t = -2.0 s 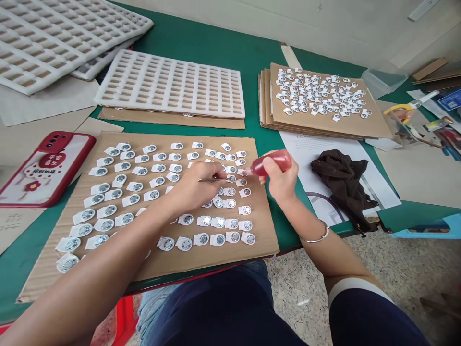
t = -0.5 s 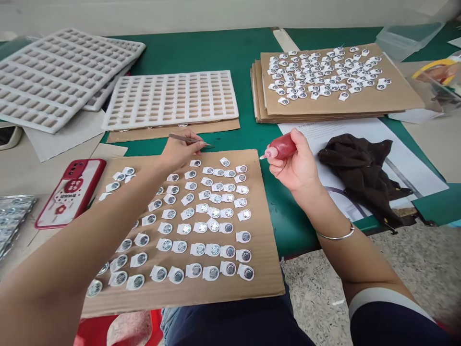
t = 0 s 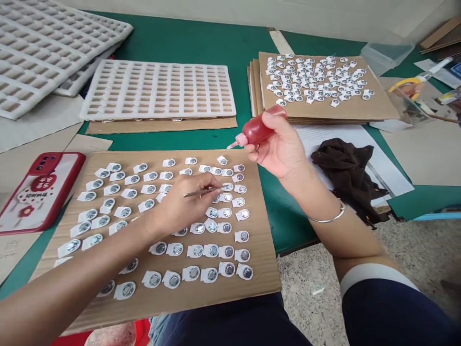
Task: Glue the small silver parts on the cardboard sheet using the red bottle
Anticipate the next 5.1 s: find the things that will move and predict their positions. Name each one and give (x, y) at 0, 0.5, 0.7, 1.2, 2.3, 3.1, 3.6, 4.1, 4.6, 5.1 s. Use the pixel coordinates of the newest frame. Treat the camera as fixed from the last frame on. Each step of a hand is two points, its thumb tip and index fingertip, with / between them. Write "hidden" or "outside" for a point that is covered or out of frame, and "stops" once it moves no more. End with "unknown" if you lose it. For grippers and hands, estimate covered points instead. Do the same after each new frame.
red glue bottle: (259, 128) (261, 141) (262, 140) (257, 146) (235, 165) (236, 163) (238, 162) (241, 159) (242, 158) (272, 186)
metal tweezers: (201, 192) (204, 192) (205, 191) (218, 203) (231, 230) (232, 230) (231, 231) (230, 234) (222, 221) (209, 200)
left hand: (219, 191)/(222, 190) (219, 191)/(222, 191) (217, 191)/(221, 191) (222, 199)/(224, 205) (231, 213)/(232, 214) (230, 212)/(232, 214) (229, 212)/(231, 213) (224, 210)/(230, 214) (222, 208)/(227, 209) (223, 194)/(224, 201)
right hand: (268, 109)/(252, 129) (266, 124)/(251, 139) (267, 124)/(252, 139) (254, 131)/(248, 143) (218, 171)/(227, 166) (220, 167)/(230, 166) (221, 164)/(232, 164) (223, 163)/(235, 163) (224, 163)/(236, 159) (257, 188)/(266, 175)

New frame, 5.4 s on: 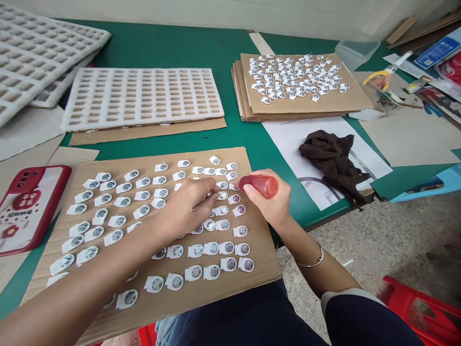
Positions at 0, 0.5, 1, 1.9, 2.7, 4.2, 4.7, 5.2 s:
red glue bottle: (259, 185) (253, 185) (253, 184) (253, 186) (253, 189) (247, 168) (245, 168) (244, 170)
metal tweezers: (205, 199) (204, 202) (205, 202) (205, 203) (204, 203) (199, 186) stops
left hand: (217, 192)/(220, 198) (217, 195)/(219, 203) (218, 196)/(219, 204) (218, 196)/(219, 203) (216, 196)/(220, 203) (213, 187)/(215, 191) stops
right hand: (246, 188)/(252, 177) (242, 189)/(247, 178) (240, 189)/(245, 178) (241, 189)/(246, 180) (241, 192)/(245, 183) (234, 166)/(244, 173) (233, 168)/(243, 174) (230, 171)/(240, 174)

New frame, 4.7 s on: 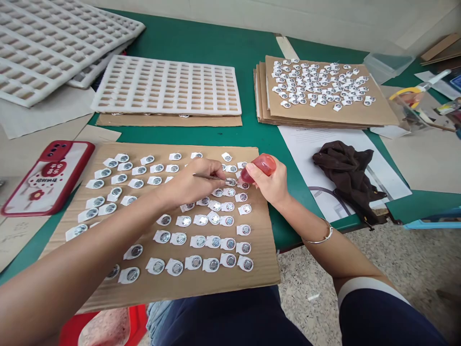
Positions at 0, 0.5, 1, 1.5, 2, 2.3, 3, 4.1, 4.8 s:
red glue bottle: (259, 167) (257, 169) (256, 170) (254, 171) (254, 171) (275, 154) (269, 121) (254, 131) (241, 144)
metal tweezers: (210, 177) (209, 176) (207, 170) (207, 171) (206, 170) (203, 171) (211, 165) (222, 178) (237, 202)
left hand: (223, 182)/(224, 185) (224, 182)/(223, 185) (225, 181)/(223, 181) (224, 181)/(221, 180) (225, 180)/(222, 180) (226, 178)/(220, 177) (227, 168)/(225, 169) (224, 177)/(230, 181) (231, 188)/(234, 193)
right hand: (247, 165)/(255, 172) (244, 168)/(252, 172) (243, 169)/(249, 171) (242, 170)/(247, 170) (242, 172)/(247, 170) (272, 141)/(264, 151) (266, 106)/(261, 116) (244, 125)/(247, 128) (225, 144)/(239, 143)

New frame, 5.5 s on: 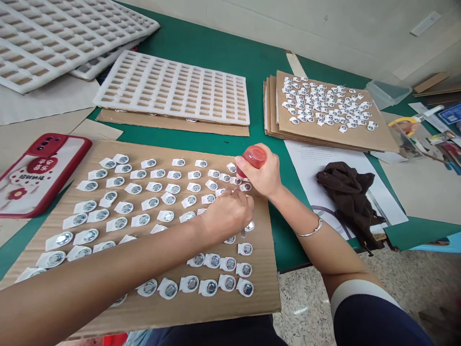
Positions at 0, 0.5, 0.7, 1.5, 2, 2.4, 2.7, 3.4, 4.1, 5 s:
red glue bottle: (251, 160) (253, 158) (253, 158) (256, 155) (253, 156) (286, 157) (279, 171) (273, 173) stops
metal tweezers: (242, 221) (242, 222) (242, 222) (239, 217) (235, 211) (225, 182) (223, 184) stops
left hand: (237, 202)/(239, 207) (236, 203)/(239, 207) (236, 203)/(239, 208) (233, 199)/(238, 203) (230, 199)/(236, 201) (231, 183)/(235, 188) stops
right hand: (236, 159)/(248, 158) (237, 158)/(248, 156) (238, 157)/(248, 156) (240, 154)/(251, 153) (237, 157)/(248, 156) (273, 156)/(280, 144) (267, 170)/(268, 167) (261, 171)/(263, 168) (260, 171)/(262, 170) (257, 175)/(261, 174)

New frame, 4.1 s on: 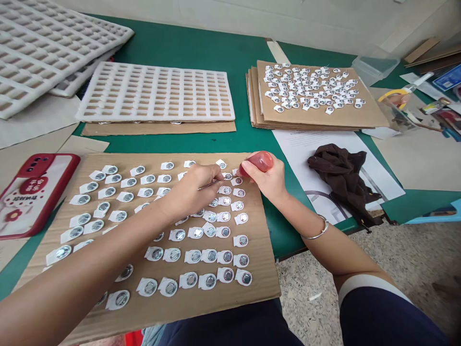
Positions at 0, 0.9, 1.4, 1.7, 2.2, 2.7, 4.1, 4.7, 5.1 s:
red glue bottle: (256, 164) (256, 166) (255, 167) (255, 166) (255, 165) (254, 167) (267, 133) (263, 134) (251, 128)
metal tweezers: (210, 184) (210, 184) (209, 184) (210, 183) (209, 182) (208, 182) (199, 160) (201, 161) (207, 167)
left hand: (217, 183)/(224, 185) (218, 182)/(222, 185) (218, 182)/(223, 183) (218, 182)/(223, 185) (220, 181)/(222, 183) (219, 181)/(222, 184) (215, 165)/(211, 167) (215, 166)/(213, 168) (212, 169)/(215, 173)
right hand: (244, 164)/(247, 163) (241, 169)/(246, 167) (241, 170)/(245, 168) (242, 168)/(245, 166) (241, 168)/(245, 166) (240, 170)/(243, 167) (265, 121)/(261, 129) (261, 123)/(259, 129) (245, 119)/(246, 124)

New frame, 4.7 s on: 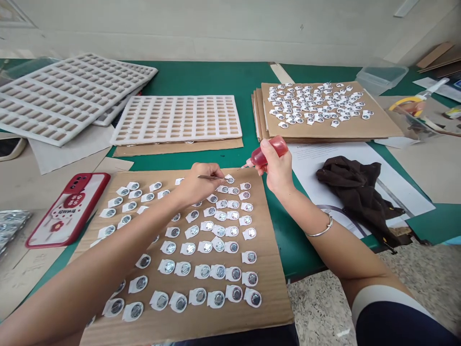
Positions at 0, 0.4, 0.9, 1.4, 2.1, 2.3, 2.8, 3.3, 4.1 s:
red glue bottle: (268, 152) (257, 147) (239, 158) (236, 159) (238, 159) (238, 158) (239, 158) stops
metal tweezers: (212, 177) (217, 182) (232, 209) (234, 210) (235, 210) (235, 210) (235, 211) (235, 211) (231, 210)
left hand: (224, 181)/(222, 184) (222, 184)/(225, 188) (224, 199)/(230, 202) (227, 200)/(231, 204) (225, 200)/(231, 204) stops
right hand: (265, 142)/(264, 147) (250, 140)/(252, 142) (227, 155)/(236, 158) (224, 159)/(233, 159) (225, 158)/(233, 158) (226, 157)/(234, 157) (226, 156)/(234, 157) (228, 155)/(235, 155) (230, 155)/(237, 155)

